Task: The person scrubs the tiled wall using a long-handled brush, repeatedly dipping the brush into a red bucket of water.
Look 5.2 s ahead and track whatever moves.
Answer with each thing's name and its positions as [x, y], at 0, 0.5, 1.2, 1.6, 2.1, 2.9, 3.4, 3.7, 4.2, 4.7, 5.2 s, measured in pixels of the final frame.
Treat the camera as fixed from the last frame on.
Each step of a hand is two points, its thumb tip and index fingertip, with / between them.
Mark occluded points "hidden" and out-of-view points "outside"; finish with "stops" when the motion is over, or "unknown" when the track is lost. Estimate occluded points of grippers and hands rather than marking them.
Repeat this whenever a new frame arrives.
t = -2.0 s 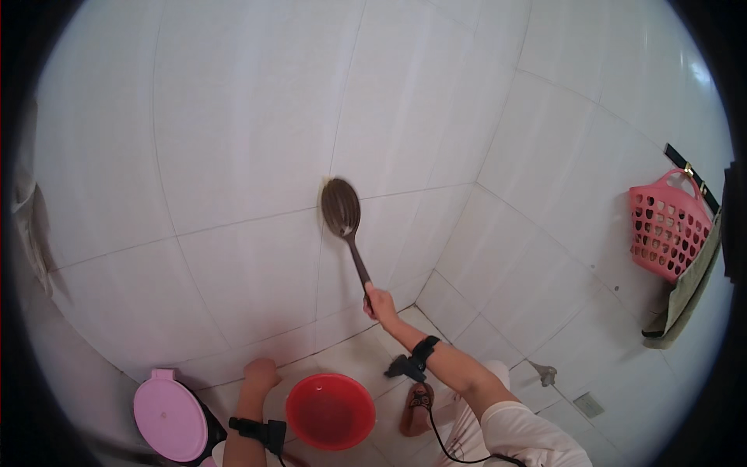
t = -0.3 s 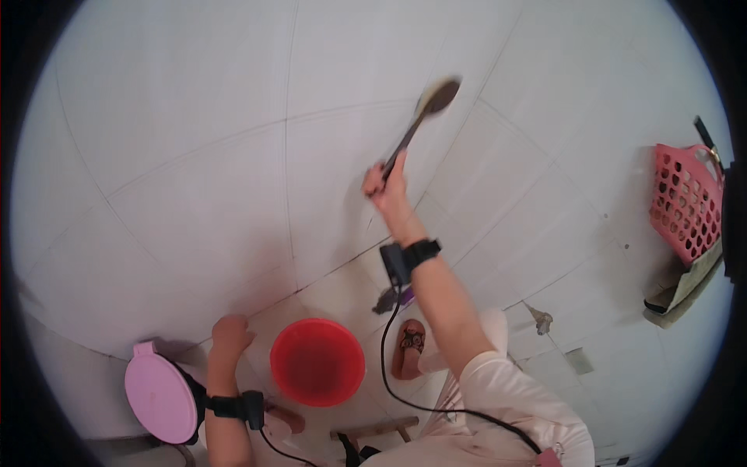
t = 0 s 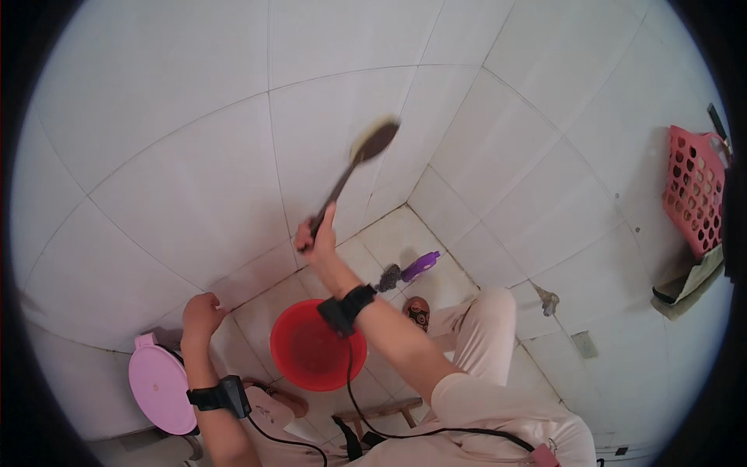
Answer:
brown long-handled brush: [351, 167] [282, 160] [327, 170] [292, 212] [255, 262] [232, 254] [215, 245] [232, 249] [235, 245] [187, 226] [195, 283]
left hand: [227, 312]/[218, 306] [208, 321]/[198, 316] [219, 317]/[210, 313] [241, 313]/[231, 310] [240, 317]/[234, 312] [252, 283]/[249, 283] [242, 232]/[248, 238] [250, 240]/[258, 246] [259, 237]/[266, 247] [272, 272]/[268, 272] [253, 327]/[251, 319]
right hand: [339, 202]/[316, 225] [303, 225]/[299, 248] [380, 171]/[399, 165] [338, 196]/[359, 183] [286, 245]/[305, 232] [275, 249]/[298, 239] [270, 248]/[288, 246] [281, 253]/[289, 262] [292, 252]/[303, 258] [248, 232]/[263, 222] [235, 274]/[249, 264]

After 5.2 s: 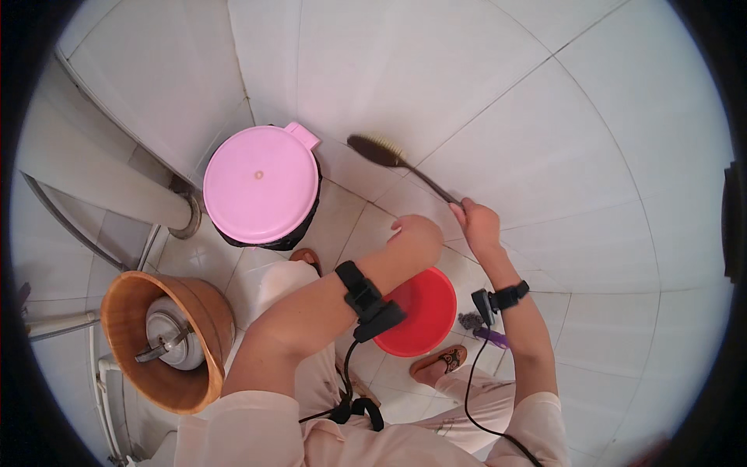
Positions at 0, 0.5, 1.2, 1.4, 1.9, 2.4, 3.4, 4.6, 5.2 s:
brown long-handled brush: [407, 166] [396, 171] [407, 189] [452, 240] [403, 186] [518, 251] [641, 103] [707, 187] hidden
left hand: [417, 253]/[415, 244] [406, 225]/[404, 219] [381, 210]/[374, 197] [377, 210]/[374, 194] [383, 212]/[382, 195] [395, 204]/[386, 195] [405, 211]/[405, 204] [382, 222]/[377, 212] [387, 228]/[383, 216]
right hand: [450, 207]/[463, 214] [440, 209]/[450, 213] [448, 219]/[460, 224] [471, 252]/[482, 256] [444, 216]/[457, 222] [543, 280]/[552, 287] [632, 185]/[613, 204] [678, 244]/[656, 252] [697, 210]/[676, 221]

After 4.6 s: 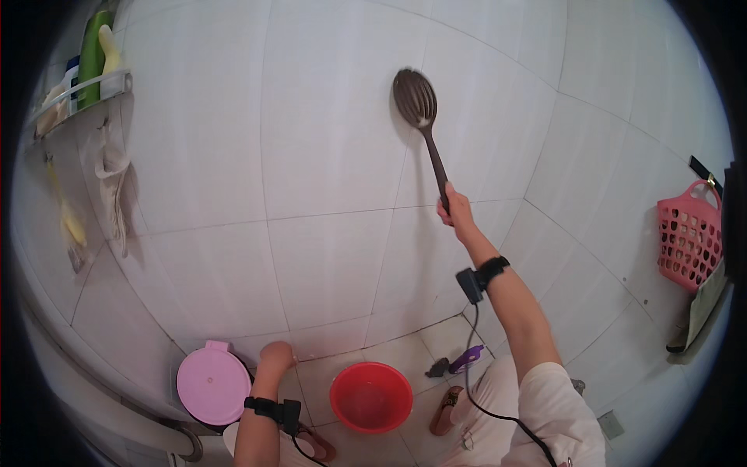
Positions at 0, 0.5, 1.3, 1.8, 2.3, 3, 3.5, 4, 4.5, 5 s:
brown long-handled brush: [427, 134] [412, 105] [434, 61] [234, 172] [214, 128] [168, 124] [155, 128] [264, 83] [238, 224] [234, 162]
left hand: [291, 362]/[286, 360] [298, 364]/[292, 360] [291, 369]/[286, 364] [300, 362]/[292, 357] [293, 359]/[292, 356] [302, 358]/[296, 353] [300, 357]/[299, 353] [306, 359]/[302, 353] [300, 359]/[300, 357] [306, 359]/[304, 356]
right hand: [448, 187]/[442, 210] [434, 155]/[431, 181] [445, 102]/[430, 127] [291, 176]/[318, 191] [266, 147]/[290, 173] [213, 136]/[238, 164] [199, 144]/[223, 170] [328, 102]/[351, 129] [292, 242]/[310, 255] [278, 206]/[293, 231]

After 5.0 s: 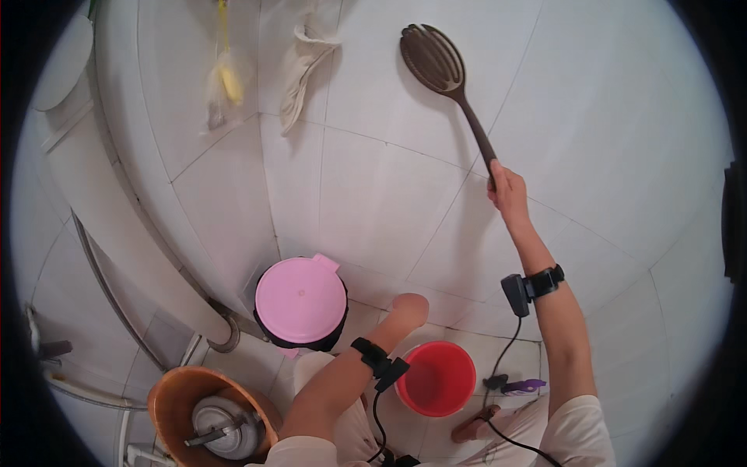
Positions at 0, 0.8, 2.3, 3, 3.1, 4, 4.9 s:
brown long-handled brush: [462, 102] [323, 199] [436, 242] [445, 248] [444, 248] [435, 249] [431, 252]
off-white cloth bath mitt: [301, 72] [289, 207] [273, 233] [276, 114] [269, 102] [252, 99] [252, 94]
left hand: [416, 317]/[414, 312] [421, 314]/[423, 307] [256, 215]/[257, 213] [265, 40]/[268, 36] [262, 29]/[262, 26] [262, 23]/[261, 19] [273, 14]/[270, 14]
right hand: [492, 166]/[489, 196] [361, 213]/[382, 223] [479, 272]/[485, 285] [486, 278]/[491, 289] [485, 277]/[490, 288] [478, 279]/[485, 288] [474, 282]/[480, 290]

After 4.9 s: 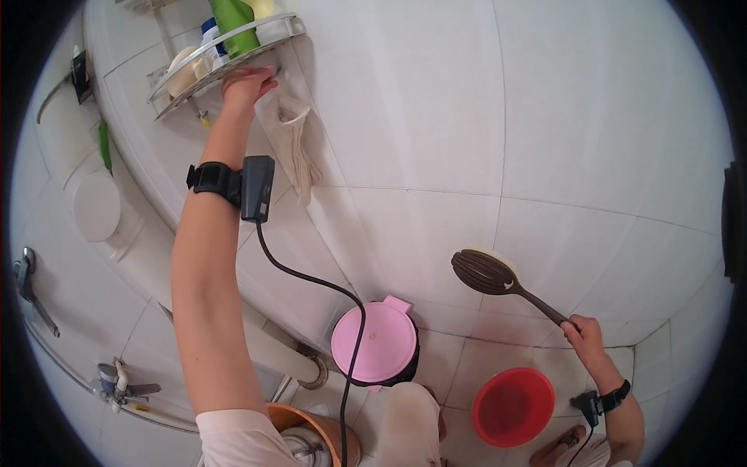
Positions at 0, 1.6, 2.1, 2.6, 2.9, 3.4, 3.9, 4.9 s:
brown long-handled brush: [519, 290] [556, 165] [577, 154] [595, 150] [583, 146] [589, 144] [554, 122] [574, 213]
off-white cloth bath mitt: [294, 147] [535, 327] [548, 326] [549, 327] [541, 329] [540, 334] [509, 339] [290, 118]
left hand: [271, 68]/[268, 67] [540, 263]/[538, 249] [548, 261]/[544, 259] [546, 260]/[543, 257] [546, 267]/[543, 264] [541, 274]/[542, 266] [514, 269]/[513, 259] [270, 76]/[264, 81]
right hand: [564, 326]/[571, 333] [537, 278]/[545, 274] [558, 269]/[565, 267] [559, 267]/[568, 265] [558, 268]/[567, 262] [556, 267]/[564, 263] [522, 271]/[531, 268] [569, 303]/[570, 306]

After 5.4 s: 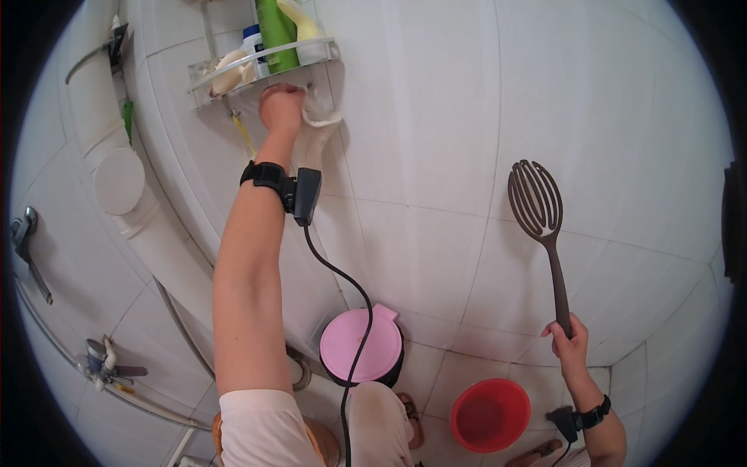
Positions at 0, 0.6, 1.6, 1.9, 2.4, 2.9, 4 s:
brown long-handled brush: [552, 250] [550, 252] [636, 193] [613, 152] [711, 150] hidden hidden
off-white cloth bath mitt: [316, 140] [325, 153] [319, 155] stops
left hand: [302, 90]/[294, 92] [311, 104]/[306, 112] [472, 320]/[471, 315] [513, 290]/[513, 284] [593, 282]/[595, 281] [636, 262]/[640, 256] [651, 69]/[642, 68]
right hand: [555, 324]/[556, 327] [553, 324]/[555, 332] [643, 255]/[635, 274] [642, 218]/[633, 241] [705, 182]/[690, 196] [714, 177]/[703, 188] unknown

